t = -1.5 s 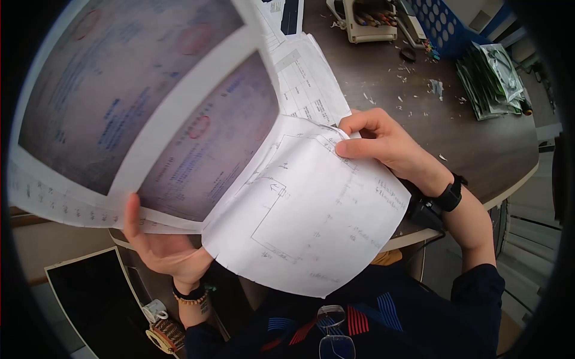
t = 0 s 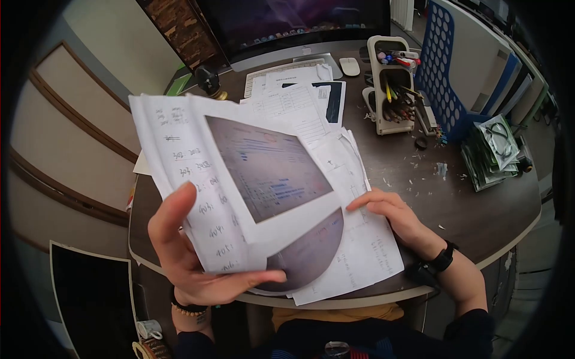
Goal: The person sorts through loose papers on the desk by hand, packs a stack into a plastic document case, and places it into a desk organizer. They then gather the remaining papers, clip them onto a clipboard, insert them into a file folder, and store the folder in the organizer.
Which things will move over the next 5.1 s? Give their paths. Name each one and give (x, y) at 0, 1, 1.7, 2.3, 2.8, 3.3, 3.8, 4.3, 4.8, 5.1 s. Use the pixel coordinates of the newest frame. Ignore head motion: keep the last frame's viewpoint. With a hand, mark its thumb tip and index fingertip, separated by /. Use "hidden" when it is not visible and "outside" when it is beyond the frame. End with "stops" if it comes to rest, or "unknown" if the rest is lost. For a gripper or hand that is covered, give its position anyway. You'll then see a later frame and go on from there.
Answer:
thick stack of papers: (355, 238) (333, 234) (342, 224) (322, 225) (378, 272) (332, 229) (328, 228) (310, 192) (336, 205) (325, 213)
sheet with two invoice photos: (283, 197) (325, 220) hidden hidden hidden hidden hidden hidden hidden hidden
sheet with a handwritten number column: (184, 171) (216, 210) (336, 206) (329, 215) hidden hidden hidden hidden hidden hidden
executive summary sheet: hidden hidden (254, 172) (184, 183) (272, 197) (334, 222) (323, 231) (308, 210) (331, 224) (311, 245)
left hand: (284, 277)/(177, 181) (169, 217)/(156, 194) (291, 218)/(283, 194) (144, 203)/(169, 180) (197, 193)/(234, 164) (295, 214)/(275, 182) (296, 252)/(262, 218) (275, 241)/(268, 211) (275, 243)/(253, 202) (253, 261)/(218, 202)
right hand: (366, 209)/(355, 196) (363, 200)/(362, 177) (389, 182)/(357, 187) (367, 202)/(355, 202) (367, 202)/(357, 197) (388, 181)/(361, 181) (350, 221)/(345, 207) (366, 234)/(364, 196) (382, 232)/(405, 178) (368, 244)/(387, 192)

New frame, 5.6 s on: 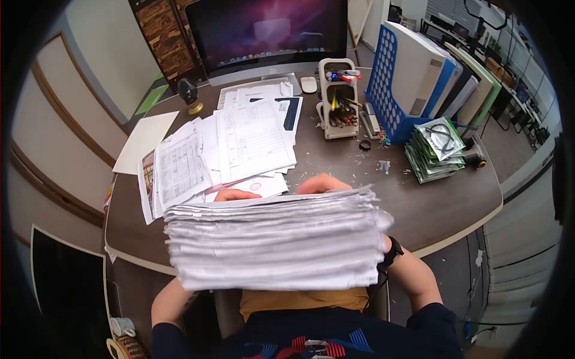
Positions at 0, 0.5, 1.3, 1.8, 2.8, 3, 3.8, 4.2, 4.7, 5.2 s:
thick stack of papers: (277, 241) (292, 201) (301, 206) (300, 208) (299, 207) (297, 203) (293, 262) stops
executive summary sheet: (278, 204) (293, 205) (304, 205) (306, 195) hidden hidden hidden hidden hidden hidden
printed ledger table sheet: (182, 163) (182, 163) (170, 152) (216, 171) (302, 205) (300, 202) (280, 195) hidden hidden hidden
handwritten sheet with green lotus drawing: hidden hidden hidden (167, 157) (178, 161) (178, 164) (202, 128) (249, 117) (248, 137) (243, 150)
left hand: (252, 197)/(257, 183) (275, 223)/(275, 206) (190, 192)/(191, 182) (236, 225)/(238, 210) (168, 193)/(153, 184) (164, 190)/(151, 182) (155, 177)/(162, 179) (176, 176)/(195, 169) (193, 170)/(214, 168) (212, 185)/(222, 181)
right hand: (310, 208)/(304, 195) (322, 213)/(315, 200) (322, 204)/(322, 199) (321, 205)/(336, 177) (329, 203)/(337, 178) (326, 195)/(342, 167) (292, 176)/(298, 132) (316, 144)/(321, 129) (320, 147)/(320, 145) (316, 145)/(320, 146)

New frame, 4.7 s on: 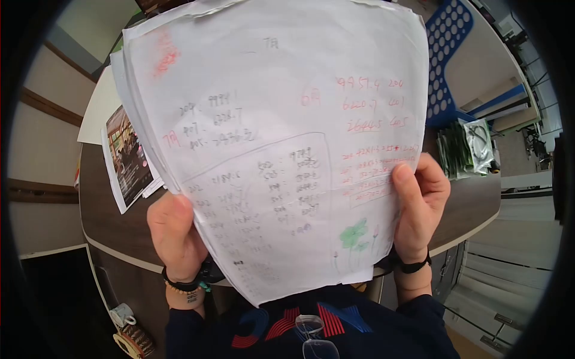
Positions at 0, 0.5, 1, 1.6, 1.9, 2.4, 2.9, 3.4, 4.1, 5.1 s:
handwritten sheet with green lotus drawing: (283, 148) (257, 149) (348, 153) (360, 274) (379, 193) (316, 276) (316, 276) (316, 276) hidden hidden
sheet with blue shapes and pink scribbles: hidden hidden (195, 148) (189, 157) (201, 166) (244, 164) (288, 161) (304, 158) (324, 188) (317, 274)
technical drawing sheet with black logo: hidden hidden hidden hidden hidden hidden hidden (213, 120) (191, 148) (291, 164)
left hand: (169, 200)/(204, 181) (208, 222)/(221, 204) (125, 205)/(129, 163) (87, 204)/(99, 164) (93, 195)/(107, 157) (160, 176)/(179, 143) (218, 159)/(237, 143) (217, 168)/(237, 157) (119, 157)/(136, 128) (208, 161)/(240, 146)
right hand: (396, 171)/(394, 164) (380, 151)/(384, 153) (392, 153)/(396, 160) (368, 178)/(382, 184) (366, 185)/(379, 188) (356, 182)/(361, 168) (351, 162)/(359, 153) (369, 151)/(369, 155) (346, 179)/(354, 184) (357, 178)/(365, 176)

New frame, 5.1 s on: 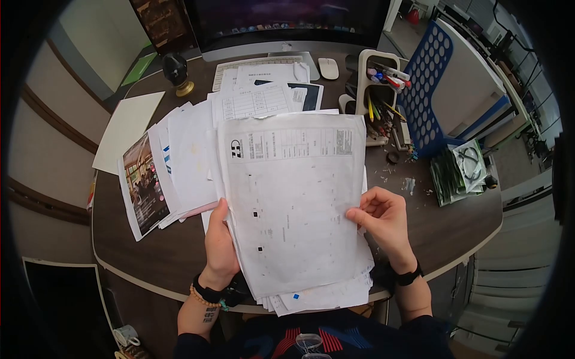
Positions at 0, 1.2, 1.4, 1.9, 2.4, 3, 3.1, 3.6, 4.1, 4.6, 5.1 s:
technical drawing sheet with black logo: (292, 202) (304, 191) (303, 192) (294, 202) (303, 206) (337, 228) hidden hidden hidden hidden hidden
black-and-white invoice photocopy: hidden hidden hidden hidden (193, 166) (203, 176) (225, 183) (310, 208) (312, 213) (303, 194) (327, 232)
left hand: (223, 200)/(250, 187) (243, 231)/(255, 237) (240, 228)/(258, 238) (254, 235)/(255, 221) (168, 217)/(168, 199) (131, 200)/(141, 175) (148, 191)/(162, 167) (252, 185)/(265, 173) (216, 191)/(228, 178) (234, 206)/(248, 189) (121, 225)/(140, 186)
right hand: (349, 212)/(356, 209) (356, 199)/(360, 196) (356, 196)/(358, 194) (350, 204)/(356, 201) (351, 202)/(356, 202) (352, 210)/(354, 201) (358, 205)/(357, 195) (363, 217)/(344, 208) (363, 219)/(347, 209) (367, 209)/(349, 202) (348, 215)/(343, 216)

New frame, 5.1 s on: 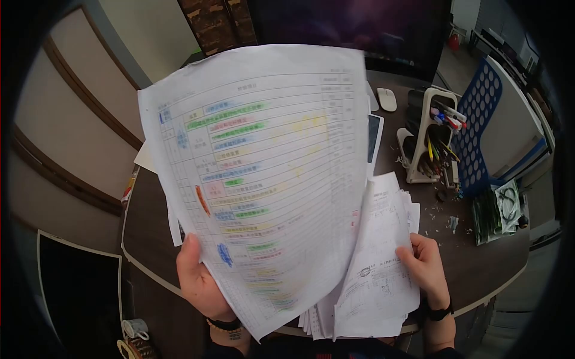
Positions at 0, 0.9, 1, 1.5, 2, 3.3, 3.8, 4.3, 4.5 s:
thick stack of papers: (359, 296) (359, 296) (359, 296) (359, 296) (359, 296) (359, 296) (359, 296) (359, 296) (353, 267)
table sheet with colorful highlights: (261, 180) (342, 220) (341, 221) (344, 215) (344, 209) (348, 214) (343, 232) (369, 247) (368, 264)
left hand: (180, 239)/(208, 202) (269, 271)/(301, 238) (282, 276)/(307, 241) (266, 282)/(290, 249) (266, 281)/(292, 250) (262, 271)/(290, 234) (268, 265)/(293, 232) (309, 233)/(302, 223) (298, 257)/(287, 243)
right hand: (400, 250)/(395, 251) (395, 279)/(385, 261) (398, 275)/(390, 265) (405, 268)/(399, 265) (407, 272)/(401, 269) (412, 267)/(406, 256) (413, 269)/(407, 245) (402, 258)/(398, 253) (399, 275)/(405, 263)

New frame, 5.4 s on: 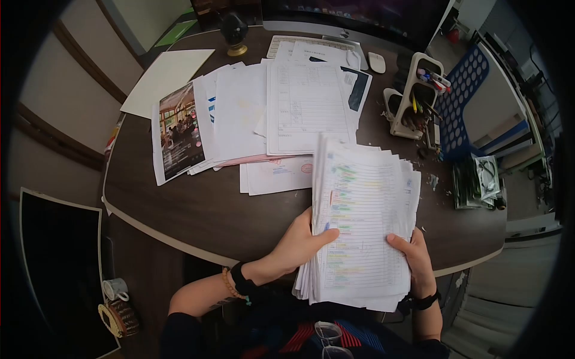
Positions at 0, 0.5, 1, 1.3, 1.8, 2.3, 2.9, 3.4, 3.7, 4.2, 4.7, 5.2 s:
thick stack of papers: (359, 226) (401, 220) (416, 198) (410, 210) (391, 213) (403, 207) (380, 216) (368, 212) (373, 214) (435, 320) stops
table sheet with colorful highlights: (367, 229) (382, 220) (400, 210) (427, 211) (392, 215) (393, 207) (375, 218) (364, 214) (371, 217) (372, 209) (374, 201) (375, 190)
white plastic document case: (492, 103) (492, 103) (492, 103) (492, 103) (492, 103) (492, 103) (490, 103) (498, 101) (548, 116) (437, 123) (360, 183) (276, 184)
left hand: (339, 230)/(334, 210) (362, 224)/(352, 185) (361, 190)/(373, 161) (306, 164)/(292, 116) (255, 136)/(224, 108) (356, 202)/(356, 181) (349, 213)/(336, 197) (330, 214)/(323, 201) (334, 225)/(309, 194) (378, 331)/(361, 226) (385, 346)/(392, 348) (355, 263)/(359, 247)
right hand: (392, 235)/(390, 220) (410, 225)/(420, 205) (419, 217)/(426, 198) (432, 226)/(426, 203) (411, 221)/(405, 199) (410, 221)/(397, 195) (510, 130)/(529, 118) (519, 122)/(538, 126) unknown

